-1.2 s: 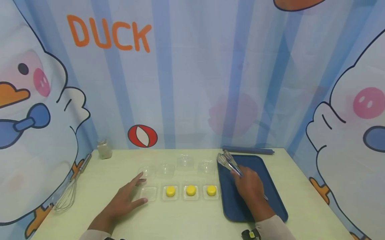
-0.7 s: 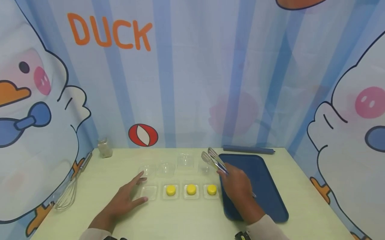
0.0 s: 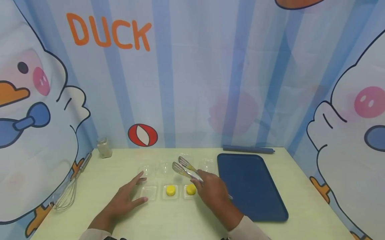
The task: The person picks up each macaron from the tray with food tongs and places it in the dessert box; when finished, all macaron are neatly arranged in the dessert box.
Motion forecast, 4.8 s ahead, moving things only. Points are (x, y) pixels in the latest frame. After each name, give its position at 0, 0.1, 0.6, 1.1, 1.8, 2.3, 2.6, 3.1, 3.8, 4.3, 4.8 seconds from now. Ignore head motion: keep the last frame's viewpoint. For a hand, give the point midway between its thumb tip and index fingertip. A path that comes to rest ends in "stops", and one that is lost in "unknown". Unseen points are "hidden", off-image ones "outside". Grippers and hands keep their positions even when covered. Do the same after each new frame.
metal food tongs: (200, 179) (196, 181) (179, 189) (172, 193) (169, 194) (169, 194) (169, 194) (175, 190) (208, 183) (227, 183) (245, 183)
pink macaron: (180, 165) (176, 167) (158, 177) (150, 182) (148, 187) (148, 189) stops
right hand: (194, 171) (190, 172) (175, 180) (167, 186) (165, 189) (166, 190) (166, 189) (170, 182) (201, 174) (216, 172) (233, 171)

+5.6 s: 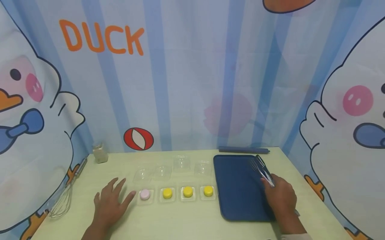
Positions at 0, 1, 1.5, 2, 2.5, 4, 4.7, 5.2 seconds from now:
metal food tongs: (274, 186) (287, 190) (287, 191) stops
left hand: (135, 181) (135, 182) (136, 182) (147, 175) (156, 166) (190, 162) (195, 161) (196, 161)
right hand: (260, 173) (275, 179) (274, 181) (275, 181) (264, 168) (210, 160) (208, 161) (208, 162)

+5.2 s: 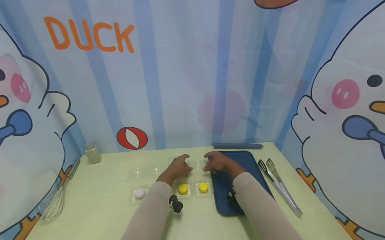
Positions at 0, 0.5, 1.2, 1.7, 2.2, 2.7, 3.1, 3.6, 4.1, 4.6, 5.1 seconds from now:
clear plastic dome lid: (198, 165) (198, 165) (198, 163) (200, 167) (202, 173) (204, 182) (204, 184) stops
left hand: (191, 159) (193, 158) (193, 158) (196, 163) (198, 169) (199, 177) (199, 178) stops
right hand: (203, 160) (202, 160) (201, 157) (202, 163) (204, 169) (205, 176) (205, 178) stops

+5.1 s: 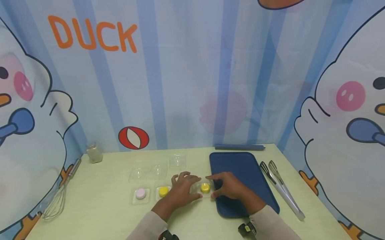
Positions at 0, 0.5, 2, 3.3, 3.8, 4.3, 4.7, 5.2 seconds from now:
left hand: (200, 182) (200, 181) (175, 162) (174, 159) (175, 157) (176, 155) (177, 156) (180, 159)
right hand: (207, 182) (206, 180) (191, 165) (183, 160) (184, 158) (187, 155) (189, 157) (188, 160)

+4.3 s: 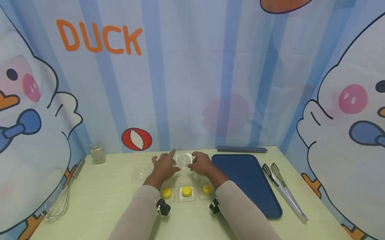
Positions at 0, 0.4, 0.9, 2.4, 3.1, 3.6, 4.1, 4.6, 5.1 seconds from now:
clear plastic dome lid: (183, 161) (185, 162) (186, 167) (187, 179) (186, 188) stops
left hand: (179, 156) (180, 158) (183, 160) (184, 175) (183, 182) stops
right hand: (190, 157) (191, 158) (191, 161) (190, 175) (189, 182) stops

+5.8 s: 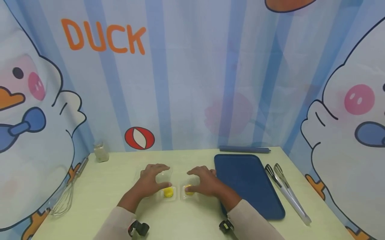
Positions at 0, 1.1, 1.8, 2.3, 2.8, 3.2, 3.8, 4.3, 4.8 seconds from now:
left hand: (172, 172) (163, 165) (162, 165) (164, 165) (165, 164) (166, 162) (165, 163) (166, 165) (164, 171)
right hand: (187, 176) (176, 168) (172, 165) (172, 167) (173, 163) (175, 161) (176, 165) (177, 168) (174, 166)

